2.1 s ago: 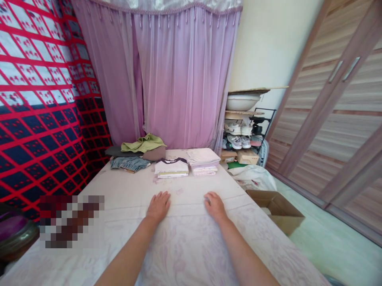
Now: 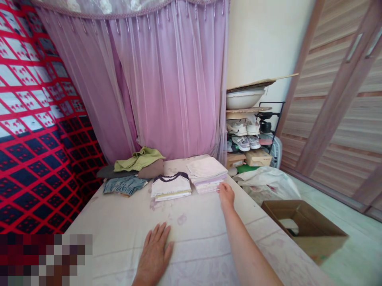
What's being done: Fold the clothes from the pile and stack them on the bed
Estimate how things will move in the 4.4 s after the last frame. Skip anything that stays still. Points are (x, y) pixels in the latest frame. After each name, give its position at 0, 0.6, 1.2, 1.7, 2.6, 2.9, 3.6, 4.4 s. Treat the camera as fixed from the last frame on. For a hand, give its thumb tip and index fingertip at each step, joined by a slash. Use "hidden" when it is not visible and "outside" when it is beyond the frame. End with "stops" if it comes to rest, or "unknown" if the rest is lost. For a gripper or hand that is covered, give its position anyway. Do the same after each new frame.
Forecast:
brown jogger pants: (152, 169) (152, 169) (152, 169) (153, 171) (127, 166) (116, 164) (160, 227) (179, 221)
light green garment: (139, 160) (139, 160) (139, 160) (139, 160) (139, 155) (139, 153) (103, 208) hidden
left hand: (170, 244)/(169, 228) (157, 229)/(159, 218) (141, 188)/(139, 181) (143, 179)/(141, 180) unknown

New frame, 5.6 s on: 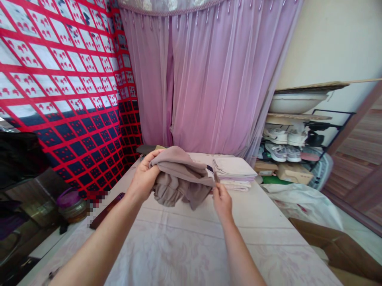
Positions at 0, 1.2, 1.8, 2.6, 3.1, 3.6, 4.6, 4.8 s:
brown jogger pants: (181, 173) (187, 230) (186, 222) (188, 224) (188, 221) (186, 216) stops
left hand: (168, 162)/(167, 152) (155, 188)/(153, 180) (147, 189)/(149, 181) (152, 196)/(144, 187) (143, 214)/(142, 200) (138, 209)/(141, 196) (151, 194)/(151, 189) (156, 187)/(156, 182)
right hand: (215, 187)/(212, 185) (237, 209)/(235, 210) (255, 189)/(258, 188) (246, 223)/(248, 221) (269, 210)/(271, 211) (254, 208)/(255, 207) (256, 201)/(263, 196) (242, 193)/(240, 191)

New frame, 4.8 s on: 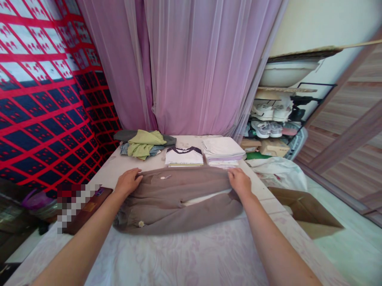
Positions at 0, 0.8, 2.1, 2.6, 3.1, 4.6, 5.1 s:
brown jogger pants: (176, 201) (175, 193) (178, 202) (175, 198) (169, 182) (170, 185) (173, 184)
left hand: (140, 177)/(140, 171) (140, 163)/(141, 161) (135, 178)/(131, 174) (138, 173)/(135, 174) unknown
right hand: (230, 173)/(227, 171) (209, 165)/(208, 160) (242, 185)/(242, 182) (229, 170)/(229, 166) (218, 137)/(224, 130) unknown

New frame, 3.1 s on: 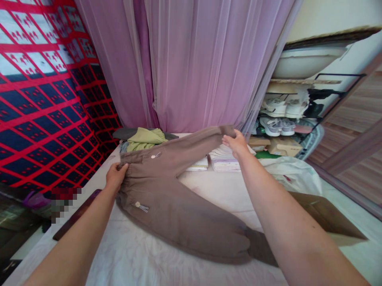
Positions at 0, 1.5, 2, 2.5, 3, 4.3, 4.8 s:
brown jogger pants: (170, 184) (172, 188) (175, 187) (175, 187) (176, 191) (176, 194) (173, 192)

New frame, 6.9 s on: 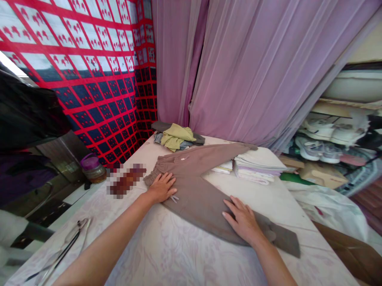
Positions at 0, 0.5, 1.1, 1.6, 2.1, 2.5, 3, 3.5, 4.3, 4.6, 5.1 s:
brown jogger pants: (197, 181) (195, 182) (194, 183) (210, 195) (207, 208) (208, 208) (207, 193) (213, 172) (210, 192) (210, 194) (208, 190)
left hand: (175, 189)/(176, 180) (164, 158)/(166, 158) (166, 159)/(164, 159) (155, 165)/(157, 164) (160, 172)/(158, 174) (167, 175)/(164, 174) (172, 170)/(166, 171) (167, 160)/(166, 156) (153, 182)/(162, 180) (156, 186)/(161, 185) (201, 211)/(200, 210)
right hand: (226, 212)/(224, 202) (253, 149)/(252, 147) (251, 145)/(252, 144) (293, 188)/(297, 191) (287, 212)/(281, 209) (270, 225)/(270, 226) (259, 196)/(258, 196) (272, 181)/(272, 178) (284, 217)/(279, 209) (289, 221)/(284, 209) (277, 204)/(277, 205)

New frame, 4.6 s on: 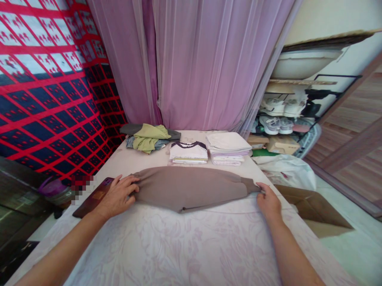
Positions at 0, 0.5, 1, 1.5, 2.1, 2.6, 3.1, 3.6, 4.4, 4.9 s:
left hand: (131, 196)/(137, 193) (182, 207)/(181, 207) (185, 204)/(181, 207) (178, 195)/(179, 198) unknown
right hand: (259, 192)/(255, 183) (248, 181)/(249, 182) (254, 180)/(254, 176) (221, 192)/(216, 193) (187, 214)/(188, 209) (181, 227)/(178, 219) (187, 227)/(183, 234) (236, 178)/(237, 175) (211, 188)/(210, 178) (189, 190)/(190, 179)

